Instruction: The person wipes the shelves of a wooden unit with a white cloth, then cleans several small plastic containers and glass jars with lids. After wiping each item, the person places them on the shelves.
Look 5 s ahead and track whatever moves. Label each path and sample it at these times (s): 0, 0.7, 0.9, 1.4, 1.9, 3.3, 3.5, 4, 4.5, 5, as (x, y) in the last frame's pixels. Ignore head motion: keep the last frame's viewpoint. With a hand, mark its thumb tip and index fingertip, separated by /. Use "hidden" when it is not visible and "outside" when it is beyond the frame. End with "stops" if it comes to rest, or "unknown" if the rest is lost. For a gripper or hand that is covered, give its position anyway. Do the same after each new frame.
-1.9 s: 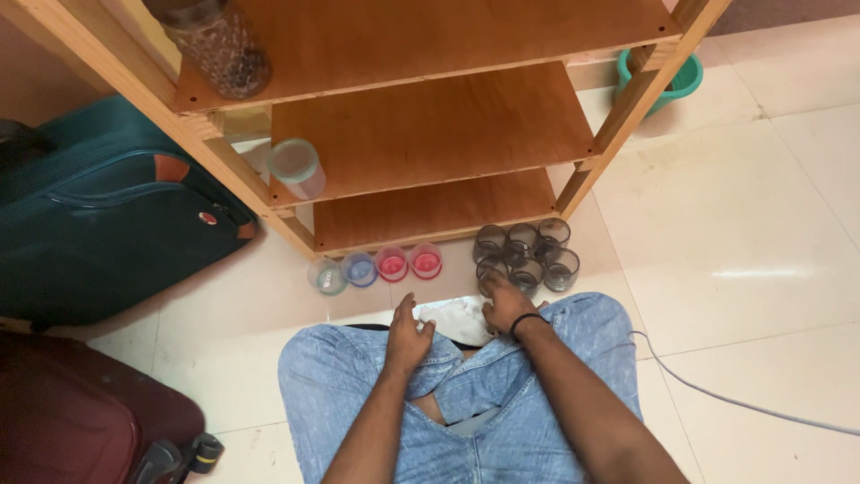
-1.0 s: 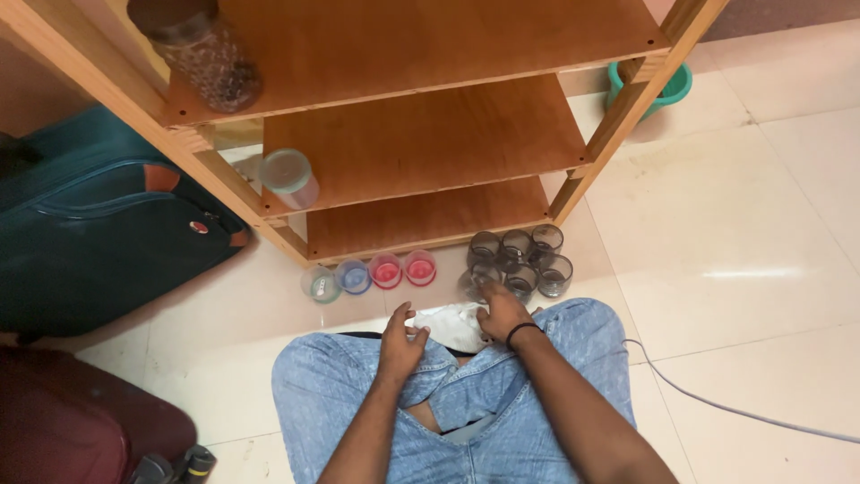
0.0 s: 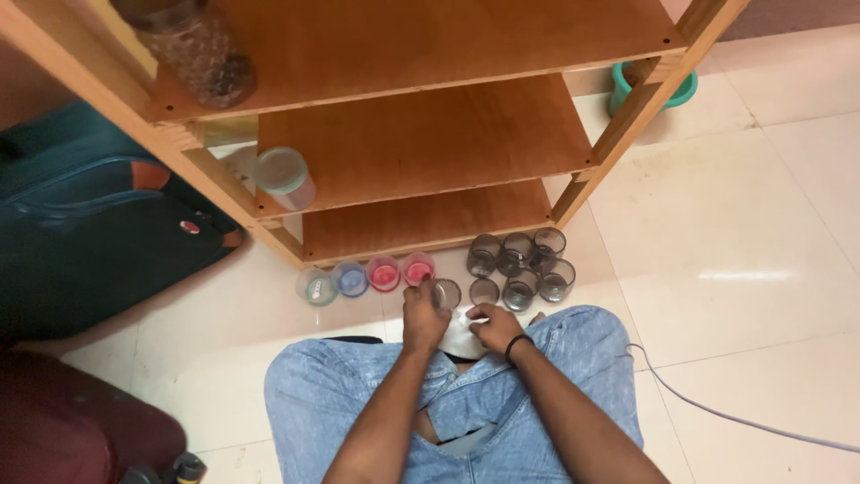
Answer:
smoky textured jar: (442, 296) (445, 293) (446, 297) (442, 292) (405, 288) (410, 276) (413, 272) (422, 258) (432, 246) (430, 249)
white cloth: (461, 336) (448, 334) (445, 341) (451, 336) (473, 295) (445, 308) (496, 253) (453, 272) (468, 295) (433, 253)
left hand: (448, 310)/(428, 274) (451, 310)/(443, 268) (453, 310)/(443, 269) (449, 306)/(438, 269) (389, 297)/(386, 278) (389, 267)/(398, 257) (383, 258)/(394, 251) (408, 245)/(414, 244) (411, 237)/(417, 228) (412, 238)/(419, 229)
right hand: (474, 327)/(470, 316) (459, 358)/(456, 350) (453, 338)/(456, 339) (459, 332)/(462, 338) (474, 292)/(481, 286) (455, 317)/(438, 286) (489, 273)/(499, 246) (464, 313)/(444, 284) (457, 273)/(448, 258) (462, 314)/(443, 281)

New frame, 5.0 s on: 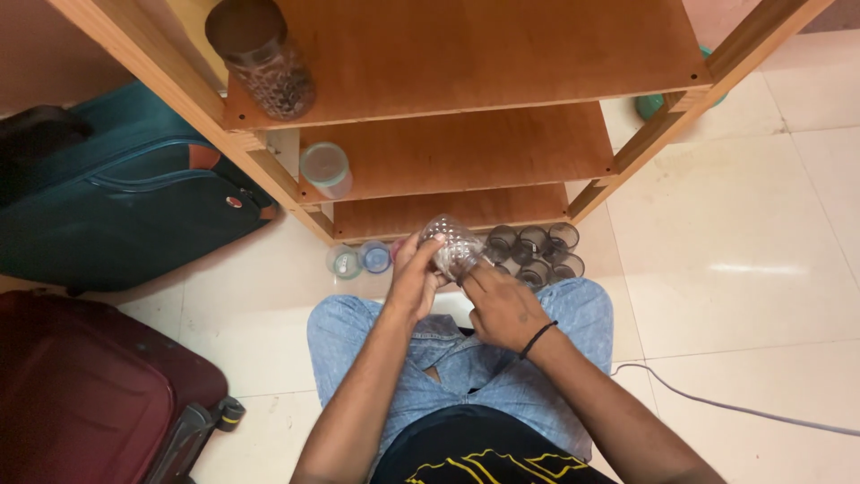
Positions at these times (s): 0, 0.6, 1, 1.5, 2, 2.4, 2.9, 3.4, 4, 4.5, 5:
smoky textured jar: (451, 247) (472, 245) (463, 247) (463, 251) (464, 251) (464, 248) (463, 250) (462, 248) (462, 257) (444, 245) (433, 250)
white cloth: (458, 261) (467, 308) (469, 318) (473, 320) (475, 322) (468, 322) (469, 324) (476, 323) (485, 326) (503, 279) (467, 242)
left hand: (437, 237)/(443, 227) (445, 248)/(459, 219) (451, 223)/(455, 205) (461, 229)/(459, 208) (460, 230)/(459, 208) (462, 221)/(462, 204) (458, 222)/(459, 206) (463, 229)/(461, 208) (470, 250)/(460, 222) (457, 262)/(433, 215) (437, 241)/(443, 227)
right hand: (477, 309)/(462, 278) (458, 295)/(453, 266) (451, 285)/(446, 252) (459, 287)/(450, 255) (459, 291)/(448, 258) (459, 285)/(446, 261) (455, 289)/(442, 265) (460, 288)/(448, 264) (466, 297)/(455, 262) (496, 251)/(486, 242) (435, 303)/(439, 244)

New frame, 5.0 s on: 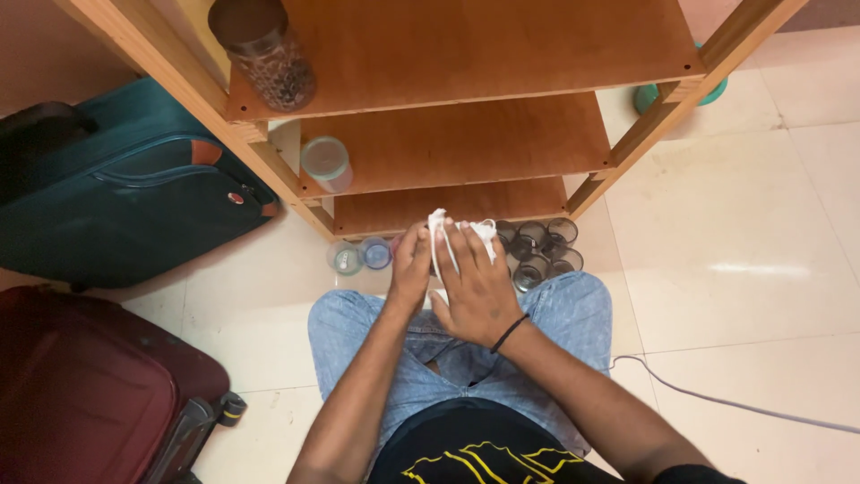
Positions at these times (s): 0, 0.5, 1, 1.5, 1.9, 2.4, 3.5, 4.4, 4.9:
smoky textured jar: (431, 245) (433, 247) (435, 249) (431, 250) (452, 276) (441, 263) (425, 258) stops
white cloth: (464, 234) (436, 233) (464, 273) (459, 273) hidden (480, 298) (475, 265) (454, 302) (444, 288)
left hand: (434, 235)/(440, 222) (427, 226)/(437, 226) (449, 250)/(447, 230) (450, 246)/(442, 227) (450, 270)/(458, 244) (436, 245)/(432, 231) (390, 237)/(410, 239) (391, 264)/(420, 250) (391, 259)/(420, 246)
right hand: (433, 295)/(436, 236) (442, 276)/(442, 235) (445, 295)/(432, 258) (437, 288)/(451, 238) (475, 303)/(447, 289) (451, 299)/(460, 245) (492, 226)/(487, 230) (474, 297)/(468, 291) (485, 311)/(487, 300)

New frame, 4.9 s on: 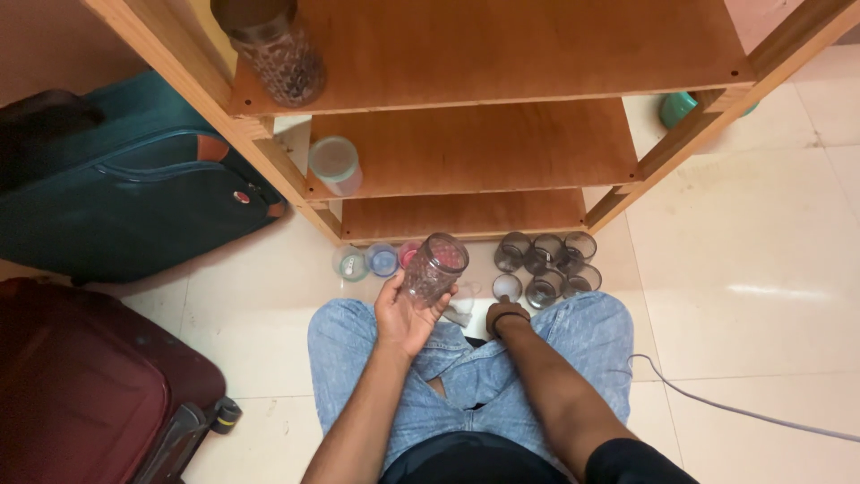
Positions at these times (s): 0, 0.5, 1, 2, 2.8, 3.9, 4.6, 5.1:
smoky textured jar: (434, 270) (441, 268) (445, 257) (442, 253) (448, 258) stops
dark round jar lid: (507, 286) (481, 283) (483, 253) (468, 262) (474, 269) (467, 278) (478, 276) (475, 275)
left hand: (400, 272)/(432, 258) (403, 267)/(428, 254) (411, 249)/(427, 240) (427, 232)/(432, 216) (424, 234)/(433, 221) (427, 231)/(440, 230) (440, 236)/(445, 231) (441, 237)/(439, 228)
right hand: (495, 326)/(497, 314) (485, 288)/(485, 268) (466, 270)/(471, 234) (453, 286)/(459, 235) (456, 292)/(462, 239) (468, 297)/(451, 264) (468, 299)/(472, 250) (459, 298)/(466, 250)

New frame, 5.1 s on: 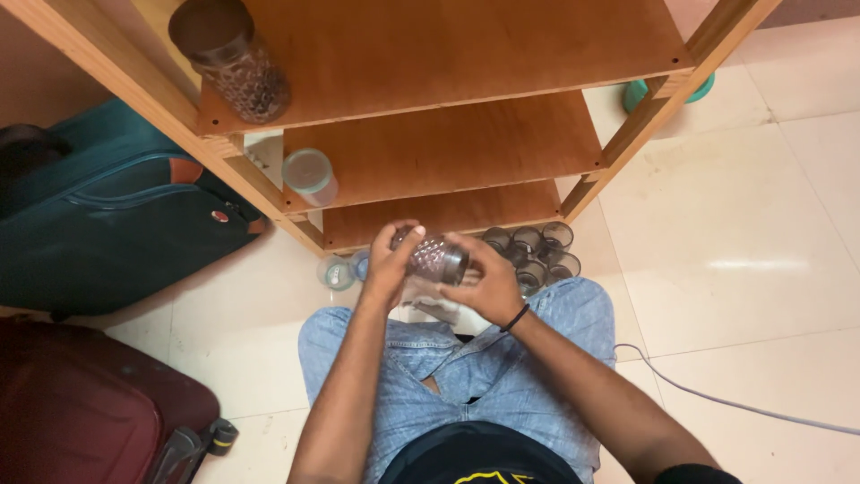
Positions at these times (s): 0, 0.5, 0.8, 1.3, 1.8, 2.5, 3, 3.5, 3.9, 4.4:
smoky textured jar: (429, 255) (431, 262) (434, 256) (434, 257) (428, 256) (434, 256) (450, 205) (370, 62) (353, 60) (354, 59)
dark round jar lid: (456, 265) (455, 277) (462, 272) (463, 264) (457, 264) (462, 257) (454, 166) (363, 17) (342, 12) (344, 15)
left hand: (421, 232)/(418, 224) (422, 234)/(427, 231) (436, 244)/(424, 221) (429, 242)/(418, 224) (422, 237)/(414, 225) (413, 234)/(417, 230) (428, 221)/(417, 192) (376, 101)/(338, 64) (363, 104)/(317, 64) (364, 113)/(325, 77)
right hand: (442, 289)/(445, 241) (456, 292)/(436, 263) (469, 250)/(448, 261) (465, 248)/(462, 238) (453, 289)/(457, 233) (450, 289)/(461, 224) (460, 202)/(485, 133) (387, 81)/(401, 11) (385, 87)/(388, 31) (394, 90)/(393, 37)

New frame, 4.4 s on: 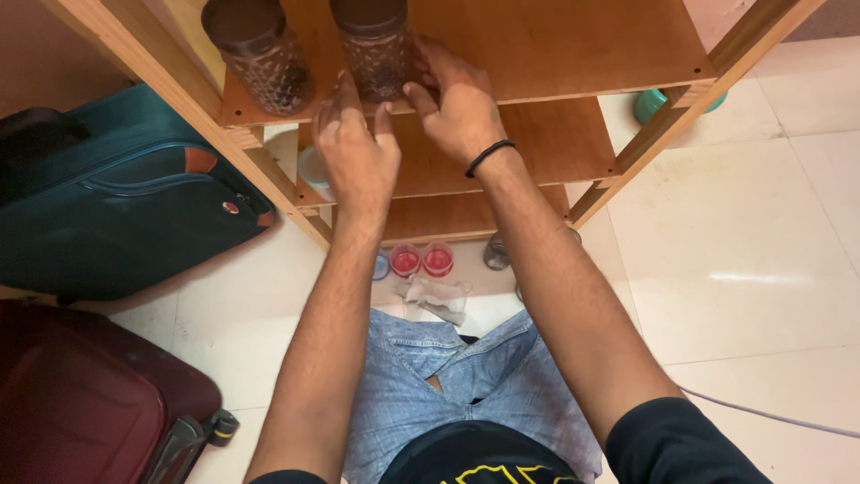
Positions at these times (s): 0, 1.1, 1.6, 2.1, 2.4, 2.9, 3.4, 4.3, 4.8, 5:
smoky textured jar: (375, 56) (382, 76) stops
white cloth: (434, 298) (434, 298) (434, 298) (434, 298) (434, 298) (434, 298) (461, 258) (482, 260) (471, 297) (465, 311)
small clear plastic container: (437, 259) (437, 259) (437, 259) (437, 259) (437, 259) (437, 259) (437, 259) (444, 249) (423, 281) (422, 287)
left hand: (381, 110)/(345, 72) (374, 130)/(336, 86) (384, 163)/(346, 104) (419, 279)/(403, 238) (420, 309)/(411, 278) (435, 319)/(432, 296) (444, 306)/(450, 294) (441, 284)/(442, 268) (409, 289)/(405, 287) (410, 297)/(405, 293)
right hand: (413, 89)/(414, 36) (426, 88)/(425, 34) (442, 113)/(439, 63) (465, 222)/(458, 204) (480, 269)/(470, 253) (481, 295)/(472, 274) (472, 312)/(458, 291) (471, 317)/(470, 305) (472, 306)/(471, 302) (470, 303)/(473, 294)

